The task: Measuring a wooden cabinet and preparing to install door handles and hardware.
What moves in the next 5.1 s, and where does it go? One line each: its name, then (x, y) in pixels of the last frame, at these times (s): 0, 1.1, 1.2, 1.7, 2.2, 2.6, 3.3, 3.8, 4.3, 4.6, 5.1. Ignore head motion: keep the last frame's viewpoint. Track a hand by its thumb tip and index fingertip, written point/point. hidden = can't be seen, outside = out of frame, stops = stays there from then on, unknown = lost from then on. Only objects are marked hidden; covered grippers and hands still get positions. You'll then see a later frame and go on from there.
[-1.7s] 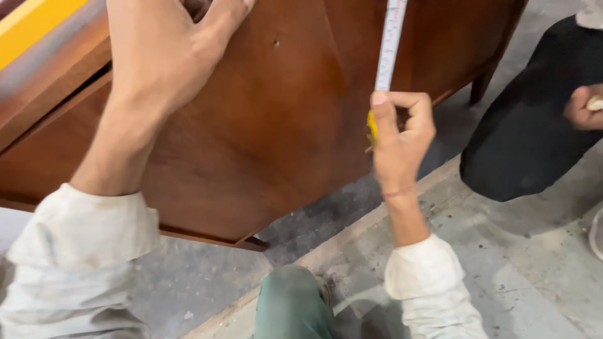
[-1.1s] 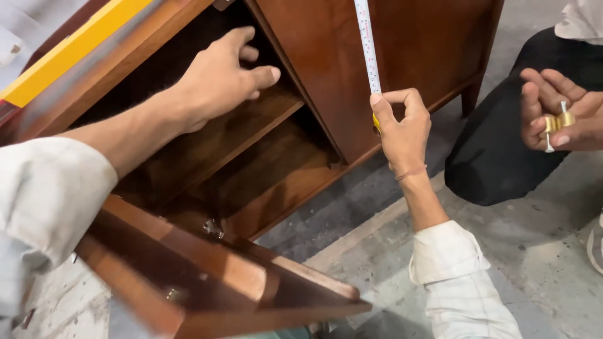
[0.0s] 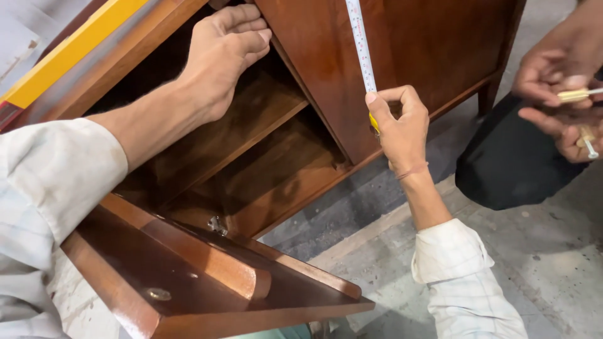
yellow tape measure: (376, 122) (363, 106) (364, 102) (366, 86) (366, 90) (365, 90) (365, 89) stops
wooden cabinet door: (400, 57) (406, 61) (405, 59) (407, 65) (411, 60) (411, 61) (412, 60) stops
left hand: (266, 39)/(259, 9) (275, 3)/outside outside (280, 11)/(270, 4) (272, 7)/(269, 4) (281, 3)/(274, 4) outside/(273, 6) stops
right hand: (370, 95)/(379, 103) (356, 77)/(363, 85) (356, 75)/(362, 80) (359, 65)/(366, 69) (351, 68)/(361, 73) (350, 69)/(360, 76) (348, 68)/(360, 76) stops

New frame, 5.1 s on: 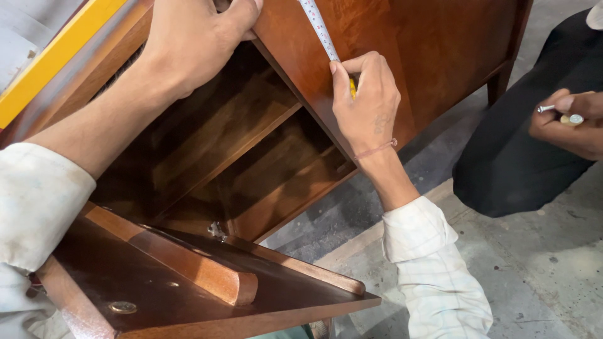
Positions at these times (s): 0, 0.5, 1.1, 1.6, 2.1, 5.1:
yellow tape measure: (353, 87) (352, 83) (354, 86) (325, 90) (265, 94) (249, 127)
wooden cabinet door: (205, 280) (205, 280) (205, 280) (205, 280) (231, 268) (184, 148)
wooden cabinet door: (403, 58) (403, 55) (404, 54) (376, 37) (339, 47) (339, 47)
left hand: outside/(255, 1) outside/(255, 1) outside (261, 29)/outside (153, 289)/(178, 235) (187, 34)/(190, 34)
right hand: (335, 64)/(348, 74) (336, 63)/(349, 71) (339, 64)/(351, 71) (333, 70)/(343, 76) (314, 72)/(327, 76) (296, 103)/(308, 105)

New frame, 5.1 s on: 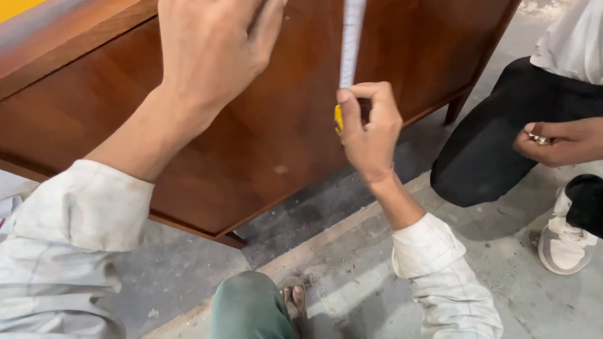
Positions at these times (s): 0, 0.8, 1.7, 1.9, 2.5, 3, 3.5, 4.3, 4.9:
yellow tape measure: (340, 119) (364, 153) (373, 167) (377, 188) (387, 230) (392, 252) stops
wooden cabinet door: (207, 127) (190, 97) (180, 114) stops
left hand: outside/(268, 1) (306, 47)/outside (307, 225)/(299, 198) (304, 266)/(299, 257) (308, 261)/(303, 256) (306, 262)/(303, 259) (308, 266)/(306, 263) (304, 273)/(302, 270) (299, 269)/(297, 265)
right hand: (340, 94)/(349, 97) (362, 122)/(360, 123) (356, 135)/(357, 139) (360, 149)/(366, 154) (390, 221)/(388, 208) (383, 220)/(382, 209) (348, 126)/(352, 113) (344, 113)/(350, 103) (342, 102)/(349, 105)

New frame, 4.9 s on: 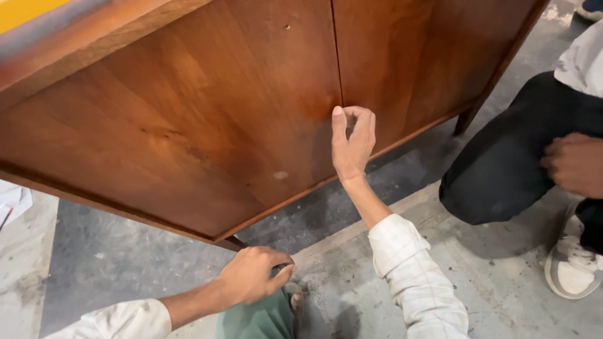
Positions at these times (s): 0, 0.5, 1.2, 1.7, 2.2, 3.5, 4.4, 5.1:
left hand: (288, 271)/(287, 267) (295, 270)/(293, 267) outside outside outside/(232, 335) outside outside outside
right hand: (338, 110)/(346, 113) (324, 120)/(334, 106) (335, 284)/(333, 268) (317, 120)/(323, 104) (276, 46)/(291, 25) (277, 34)/(292, 4) outside outside

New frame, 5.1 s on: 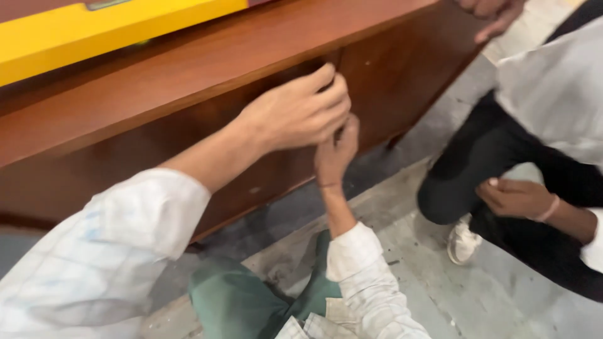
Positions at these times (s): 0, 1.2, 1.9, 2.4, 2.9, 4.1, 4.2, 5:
silver screw: hidden hidden hidden hidden outside (329, 286) (329, 287) (339, 274)
left hand: (326, 114)/(337, 95) (276, 318)/(274, 303) unknown
right hand: (328, 117)/(334, 112) (545, 165)/(528, 169) outside outside outside (332, 285)/(329, 277) (337, 280)/(331, 272) (343, 275)/(341, 270)

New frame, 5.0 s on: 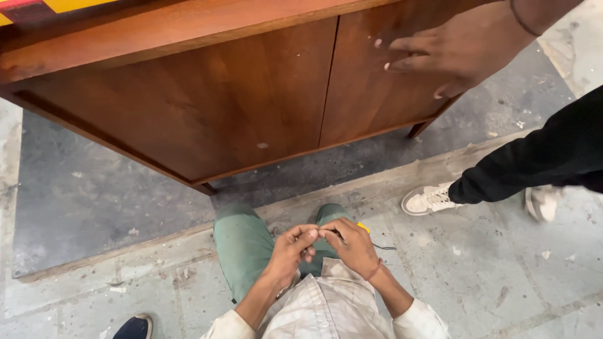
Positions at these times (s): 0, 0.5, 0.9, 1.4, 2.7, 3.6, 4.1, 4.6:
small brass knob: (309, 235) (309, 238) (305, 242) hidden (247, 247) (243, 248) (244, 247) (245, 242)
silver screw: (320, 232) (319, 235) (318, 240) (320, 215) (365, 54) (365, 52) (361, 50) (364, 44)
left hand: (311, 230)/(317, 231) (310, 226)/(318, 234) (308, 231)/(316, 237) (279, 231)/(286, 237) (241, 238)/(251, 247) (239, 240)/(248, 249) (240, 238)/(249, 247) (240, 235)/(250, 243)
right hand: (324, 233)/(323, 228) (319, 239)/(319, 233) (320, 243)/(320, 236) (326, 217)/(325, 208) (370, 54)/(371, 60) (373, 53)/(375, 53) (363, 45)/(375, 53) (371, 49)/(364, 54)

